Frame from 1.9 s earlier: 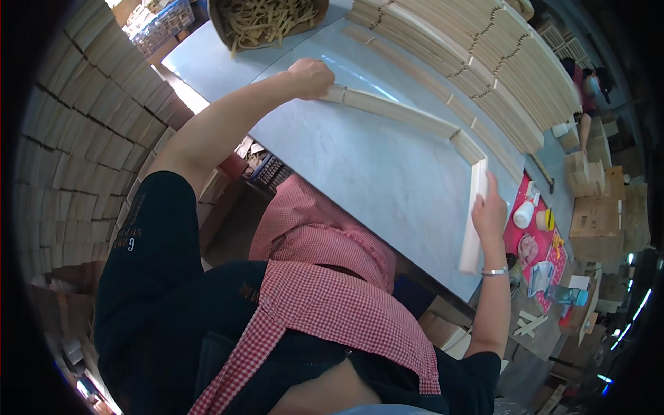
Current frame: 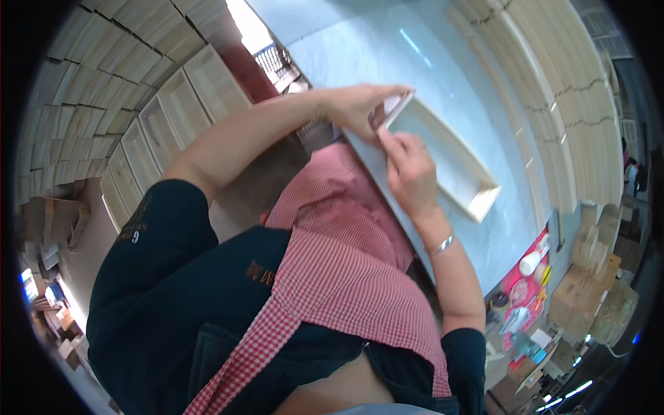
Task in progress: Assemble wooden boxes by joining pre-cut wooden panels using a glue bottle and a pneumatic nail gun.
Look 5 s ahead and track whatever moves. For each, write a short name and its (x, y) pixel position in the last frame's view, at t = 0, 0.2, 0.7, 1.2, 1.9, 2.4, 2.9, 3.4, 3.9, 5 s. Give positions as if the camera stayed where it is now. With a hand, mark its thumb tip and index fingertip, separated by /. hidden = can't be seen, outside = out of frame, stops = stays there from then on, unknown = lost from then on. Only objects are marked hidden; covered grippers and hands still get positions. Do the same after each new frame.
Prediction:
folding wooden box frame: (438, 158) (440, 162) (432, 170) (430, 162) (433, 149) (448, 158) (429, 151) (421, 152) (416, 145) (431, 149)
tan rubber band: hidden hidden hidden (405, 46) (422, 78) (399, 107) (439, 152) (421, 175) (372, 123) hidden
left hand: (375, 143)/(409, 92) (374, 149)/(406, 99) (374, 152)/(406, 107) (372, 148)/(408, 92) (370, 143)/(407, 75) (369, 146)/(402, 96) (366, 140)/(397, 89) (360, 141)/(395, 90) (347, 147)/(385, 102) (379, 103)/(370, 106)
right hand: (390, 153)/(383, 131) (388, 158)/(378, 136) (373, 22)/(370, 8) (436, 51)/(439, 58) (431, 88)/(433, 94) (394, 127)/(406, 133) (457, 225)/(462, 213) (479, 203)/(492, 184) (464, 169)/(479, 154) (504, 223)/(491, 206)

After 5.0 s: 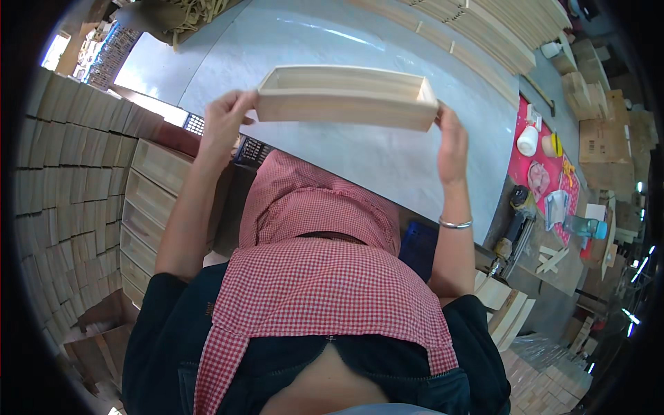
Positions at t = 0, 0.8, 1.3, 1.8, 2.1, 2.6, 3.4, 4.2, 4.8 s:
folding wooden box frame: (345, 99) (367, 108) (374, 88) (368, 90) stops
white glue bottle with red nozzle: (528, 140) (528, 140) (528, 140) (528, 140) (529, 137) (546, 142) (371, 102) (361, 79) (384, 68)
left hand: (255, 95)/(255, 102) (283, 77)/(293, 91) (296, 54)/(305, 67) (277, 82)/(289, 82) (255, 109)/(257, 101) (368, 123)/(380, 104) (384, 166)/(386, 139) (385, 168)/(385, 143) (382, 168)/(382, 144)
right hand: (449, 113)/(431, 107) (471, 107)/(438, 117) (473, 91)/(444, 100) (466, 126)/(453, 119) (521, 134)/(535, 142) (550, 141)/(545, 145) (387, 100)/(395, 87) (364, 78)/(386, 62) (387, 62)/(409, 57)

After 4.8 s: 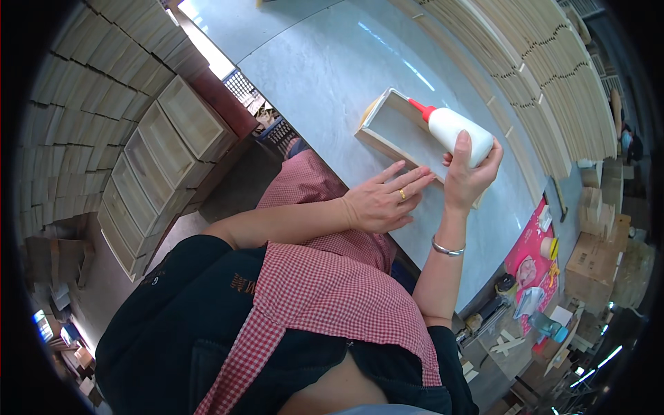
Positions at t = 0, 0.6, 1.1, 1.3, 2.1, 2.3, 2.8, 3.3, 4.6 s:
white glue bottle with red nozzle: (458, 135) (504, 183) (521, 209) (520, 216) (490, 219) (443, 180) (447, 183) (489, 226) (545, 244)
left hand: (408, 217)/(417, 196) (406, 216)/(412, 196) (403, 213)/(413, 194) (403, 213)/(410, 194) (405, 214)/(416, 194) (407, 215)/(415, 194) (407, 214)/(414, 193) (405, 212)/(413, 193) (393, 208)/(406, 190)
right hand: (464, 133)/(481, 134) (511, 183)/(519, 187) (527, 208)/(533, 214) (525, 214)/(531, 220) (502, 221)/(502, 217) (457, 179)/(462, 175) (453, 179)/(466, 175) (497, 224)/(502, 224) (536, 240)/(534, 249)

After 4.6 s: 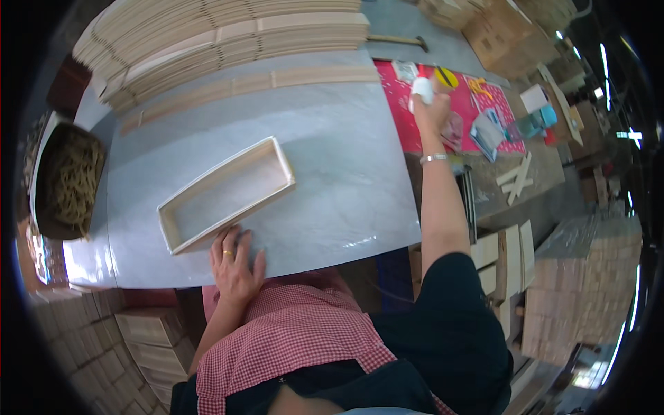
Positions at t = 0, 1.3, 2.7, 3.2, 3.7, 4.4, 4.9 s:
thin rectangular wooden panel: hidden hidden (224, 229) (232, 241) (257, 232) (239, 252) (269, 197)
tan rubber band: hidden hidden hidden hidden (496, 240) (474, 96) hidden
left hand: (260, 254)/(249, 235) (254, 249)/(247, 233) (150, 249)/(161, 238) (157, 256)/(166, 244) (182, 230)/(193, 216) (167, 274)/(176, 259) (202, 238)/(213, 226)
right hand: (417, 96)/(429, 101) (464, 242)/(463, 258) (481, 228)/(484, 225) (473, 222)/(474, 225) (511, 242)/(510, 242) (478, 106)/(478, 104) (422, 140)/(421, 125)

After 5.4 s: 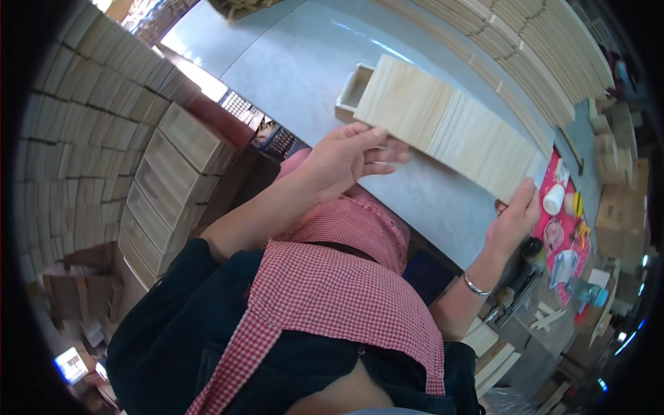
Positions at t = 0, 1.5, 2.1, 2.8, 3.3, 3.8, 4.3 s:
folding wooden box frame: (358, 93) (358, 93) (358, 93) (387, 137) (390, 125) (435, 138) (435, 138)
thin rectangular wooden panel: (446, 124) (413, 111) (415, 111) (417, 114) (414, 112) (442, 121) (442, 121)
yellow pneumatic nail gun: (524, 266) (524, 266) (524, 266) (524, 266) (524, 266) (524, 266) (537, 268)
left hand: (371, 126)/(381, 126) (332, 111)/(328, 104) (328, 109)/(326, 106) (325, 113)/(314, 102) (450, 159)/(452, 134) (450, 156)/(449, 133) (459, 153)/(460, 133)
right hand: (528, 179)/(513, 184) (488, 166)/(488, 167) (480, 172)/(480, 172) (476, 171)/(476, 172) (472, 172)/(474, 172) (509, 215)/(523, 211) (521, 274)/(529, 279)

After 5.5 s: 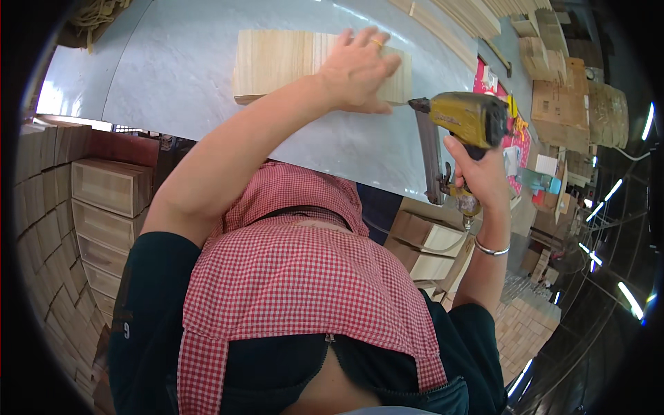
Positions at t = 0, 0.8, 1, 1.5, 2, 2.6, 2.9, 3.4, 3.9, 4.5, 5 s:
folding wooden box frame: (311, 88) (311, 88) (311, 88) (311, 88) (311, 88) (337, 71) (290, 68) (290, 79) (289, 73) (287, 77) (292, 82)
thin rectangular wooden panel: (320, 64) (320, 64) (320, 64) (320, 64) (320, 64) (352, 58) (295, 57) (313, 52) (315, 52) (311, 46) (316, 54)
yellow pneumatic nail gun: (464, 124) (454, 118) (450, 115) (447, 113) (381, 104) (397, 106) (429, 134) (431, 160) (410, 151) (411, 141) (408, 145)
left hand: (377, 91)/(381, 59) (301, 91)/(308, 58) (301, 93)/(306, 60) (292, 97)/(296, 63) (292, 100)/(296, 58) (291, 105)/(294, 46) (283, 143)/(247, 94) (240, 16)/(219, 9) (244, 14)/(227, 11) (224, 16)/(220, 12) (227, 8)/(223, 9)
right hand: (452, 142)/(457, 147) (440, 139)/(446, 141) (436, 135)/(441, 140) (430, 139)/(440, 135) (369, 142)/(380, 117) (380, 144)/(393, 127) (411, 160)/(425, 148) (423, 185)/(435, 166) (404, 178)/(415, 166) (399, 172)/(412, 148) (400, 177)/(414, 156)

